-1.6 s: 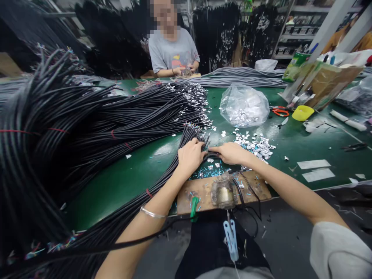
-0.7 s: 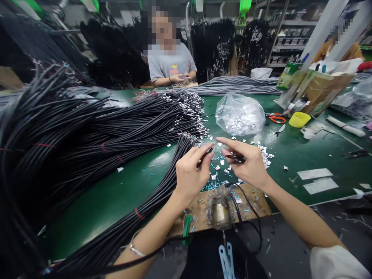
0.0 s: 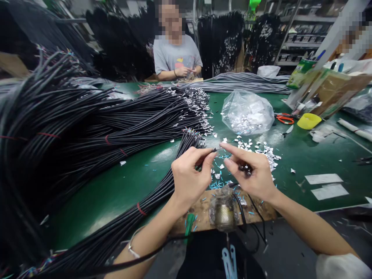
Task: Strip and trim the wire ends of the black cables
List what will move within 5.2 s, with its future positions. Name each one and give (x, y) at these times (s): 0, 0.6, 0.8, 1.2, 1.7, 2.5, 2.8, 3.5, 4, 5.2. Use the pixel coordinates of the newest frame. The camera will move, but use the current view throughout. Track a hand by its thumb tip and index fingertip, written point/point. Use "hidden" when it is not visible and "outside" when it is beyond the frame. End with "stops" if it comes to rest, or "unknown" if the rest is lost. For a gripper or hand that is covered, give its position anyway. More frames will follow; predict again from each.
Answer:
black cable with exposed wire ends: (208, 154) (209, 157) (208, 157) (210, 156) (223, 165) (216, 157) (217, 158) (215, 160) (220, 164) (206, 163)
black thread snips: (244, 167) (241, 165) (242, 165) (243, 164) (246, 157) (253, 155) (248, 163) (241, 148) (248, 163) (241, 167)
left hand: (213, 155)/(214, 152) (212, 157)/(211, 157) (210, 156)/(211, 158) (212, 157)/(213, 154) (230, 169)/(231, 181) (219, 160)/(221, 159) (220, 164)/(219, 161) (220, 163)/(223, 153) (223, 167)/(223, 175) (208, 165)/(211, 161)
right hand: (227, 163)/(218, 145) (224, 160)/(215, 152) (223, 159)/(212, 153) (224, 158)/(215, 153) (228, 157)/(229, 163) (233, 150)/(229, 144) (231, 159)/(224, 156) (223, 158)/(223, 158) (226, 162)/(225, 163) (222, 163)/(211, 159)

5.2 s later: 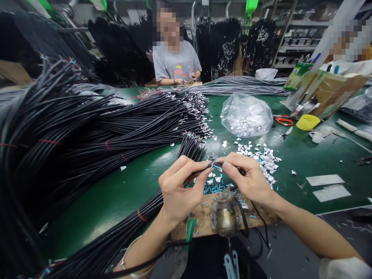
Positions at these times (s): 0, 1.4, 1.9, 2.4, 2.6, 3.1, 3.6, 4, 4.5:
black cable with exposed wire ends: (206, 167) (210, 163) (217, 169) (220, 172) (219, 169) (216, 164) (207, 163) (209, 162) (205, 163)
black thread snips: (241, 170) (244, 171) (248, 160) (265, 143) (249, 171) (258, 159) (240, 163) (241, 171) hidden
left hand: (208, 169)/(211, 165) (209, 166)/(213, 167) (220, 172)/(221, 176) (222, 169)/(213, 190) (219, 166)/(216, 184) (218, 167)/(221, 172) (212, 163)/(209, 165) (212, 165)/(208, 166) (209, 165)/(202, 174)
right hand: (222, 166)/(211, 163) (225, 164)/(215, 159) (224, 164)/(229, 166) (256, 143)/(252, 145) (235, 161)/(230, 163) (239, 152)/(237, 154) (223, 164)/(220, 154) (222, 164)/(213, 160) (225, 161)/(213, 159)

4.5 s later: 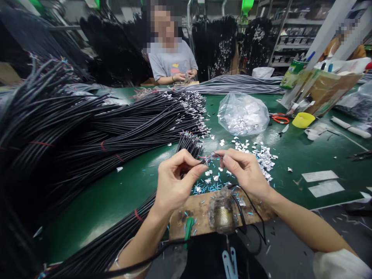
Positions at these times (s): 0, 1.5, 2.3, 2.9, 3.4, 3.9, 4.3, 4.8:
black cable with exposed wire ends: (202, 162) (206, 162) (214, 164) (215, 166) (212, 164) (217, 164) (213, 166) (210, 163)
black thread snips: hidden (239, 167) (243, 150) (230, 159) (249, 146) (241, 158) (237, 175) (238, 159)
left hand: (206, 164)/(199, 173) (205, 168)/(206, 170) (215, 169)/(218, 166) (216, 167)/(215, 172) (214, 168)/(211, 173) (217, 166)/(215, 182) (210, 164)/(210, 173) (212, 166)/(210, 167)
right hand: (222, 159)/(210, 157) (219, 161)/(211, 157) (221, 157)/(226, 160) (234, 158)/(228, 157) (230, 145)/(233, 149) (233, 150)/(235, 156) (232, 165)/(224, 168) (229, 157)/(224, 155)

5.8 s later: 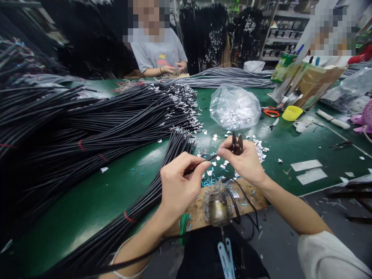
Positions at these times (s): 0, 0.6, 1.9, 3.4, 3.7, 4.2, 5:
black thread snips: (237, 144) (228, 141) (238, 149) (237, 154) (236, 177) (238, 165) (242, 162)
left hand: (206, 162)/(205, 166) (208, 162)/(204, 168) (199, 162)/(199, 162) (205, 162)/(206, 167) (206, 163)/(208, 173) (206, 164)/(204, 177) (200, 159)/(201, 176)
right hand: (213, 154)/(220, 155) (215, 143)/(217, 153) (219, 151)/(215, 153) (217, 159)/(217, 159) (224, 161)/(218, 156) (223, 161)/(220, 161) (221, 162)/(216, 161)

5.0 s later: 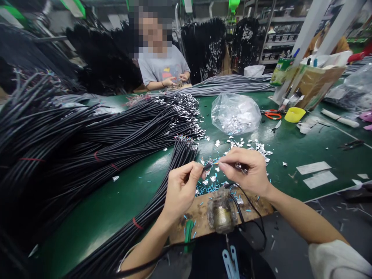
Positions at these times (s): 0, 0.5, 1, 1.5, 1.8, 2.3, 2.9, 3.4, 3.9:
black cable with exposed wire ends: (206, 167) (214, 178) (207, 169) (206, 168) (206, 167) (211, 168) stops
black thread snips: (241, 167) (229, 156) (238, 164) (237, 164) (240, 166) (236, 160) (243, 162) (239, 165) (239, 166)
left hand: (201, 165)/(202, 182) (211, 172)/(214, 181) (203, 166)/(203, 184) (204, 164)/(204, 182) (204, 164)/(206, 179) (210, 165)/(211, 180) (209, 167)/(211, 175) (210, 168)/(211, 180) (213, 170)/(213, 174)
right hand: (220, 167)/(216, 167) (223, 175)/(222, 177) (218, 171)/(209, 164) (216, 166)/(210, 161) (218, 166)/(216, 162) (215, 162)/(216, 165) (220, 162)/(219, 154) (220, 163)/(216, 152) (221, 163)/(218, 150)

